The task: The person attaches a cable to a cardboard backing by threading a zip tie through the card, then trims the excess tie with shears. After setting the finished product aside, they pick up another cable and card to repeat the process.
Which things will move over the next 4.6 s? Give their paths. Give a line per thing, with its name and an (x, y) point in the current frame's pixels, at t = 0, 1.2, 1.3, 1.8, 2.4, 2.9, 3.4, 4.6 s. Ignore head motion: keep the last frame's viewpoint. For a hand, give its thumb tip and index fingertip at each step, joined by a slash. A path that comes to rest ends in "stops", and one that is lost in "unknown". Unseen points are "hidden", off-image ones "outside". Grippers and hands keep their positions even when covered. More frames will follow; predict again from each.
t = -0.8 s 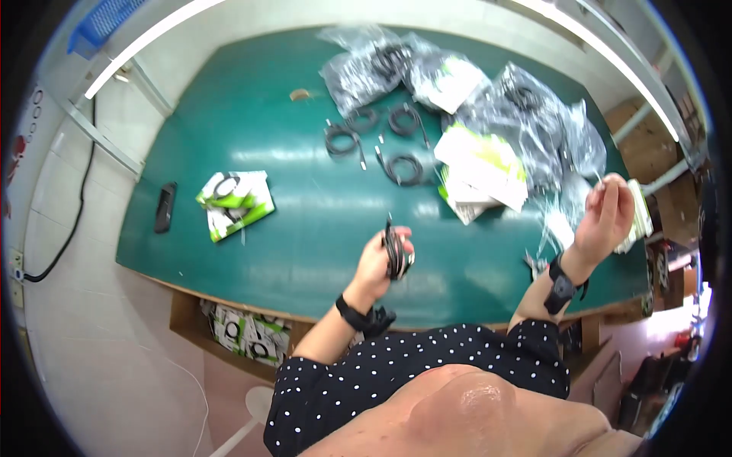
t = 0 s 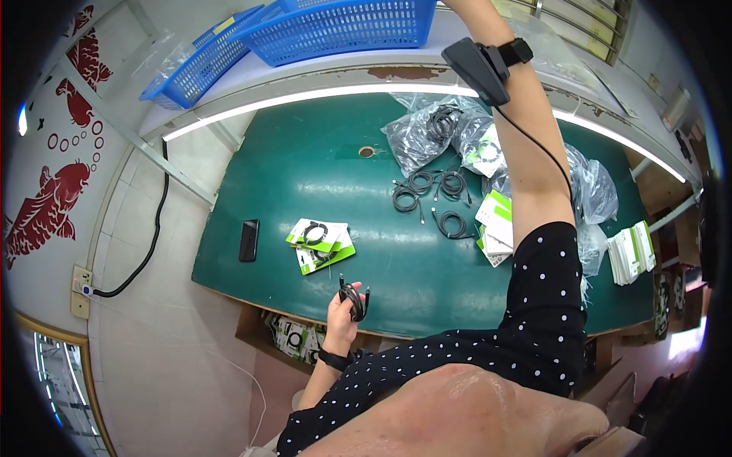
coiled black cable: (355, 302) (481, 319) (485, 325) (512, 333) (531, 332) (528, 334) (504, 324) (496, 319)
red-handled shears: (546, 302) (546, 302) (546, 302) (546, 302) (546, 302) (546, 302) (557, 304) (616, 306)
left hand: (355, 293)/(358, 283) (470, 303)/(479, 311) (474, 306)/(486, 315) (498, 309)/(512, 314) (523, 310)/(531, 310) (529, 319)/(532, 318) (500, 308)/(507, 306) (496, 299)/(502, 303)
right hand: outside (485, 309)/(484, 322) (490, 315)/(490, 329) (519, 324)/(518, 338) (534, 324)/(532, 334) (533, 330)/(531, 335) (555, 317)/(559, 313) (501, 311)/(496, 314)

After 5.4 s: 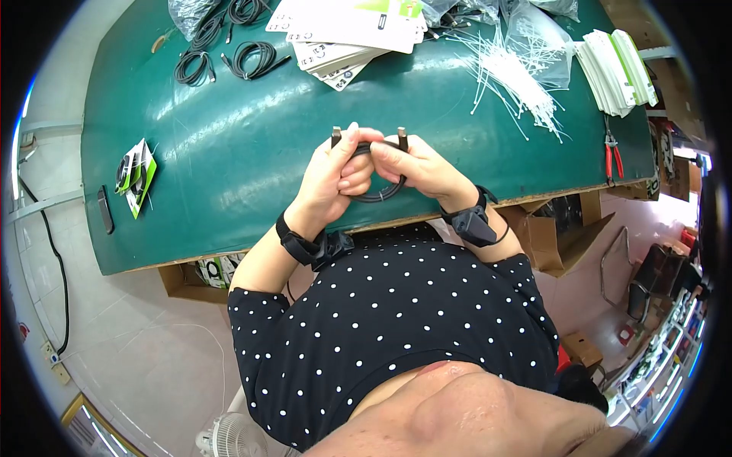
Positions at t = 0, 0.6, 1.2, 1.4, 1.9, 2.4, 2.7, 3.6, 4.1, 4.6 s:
coiled black cable: (373, 170) (395, 155) (449, 146) (449, 146) (490, 131) (454, 143) (435, 148) (391, 170) (394, 180) (393, 182)
white and green backing card: (349, 17) (349, 17) (349, 17) (350, 9) (363, 80) (383, 178) (381, 177) (399, 216) (395, 217) (402, 216)
left hand: (352, 124)/(378, 141) (380, 112)/(399, 123) (369, 52)/(367, 14) (358, 48)/(368, 19) (350, 117)/(369, 96) (381, 212)/(391, 193) (377, 234)/(380, 206) (382, 214)/(386, 199) (378, 220)/(388, 209) (377, 225)/(387, 213)
right hand: (376, 147)/(390, 173) (397, 135)/(410, 163) (464, 124)/(469, 157) (466, 126)/(469, 157) (510, 118)/(501, 148) (475, 124)/(474, 158) (453, 128)/(455, 162) (390, 159)/(402, 179) (415, 181)/(421, 167) (414, 210)/(416, 199)

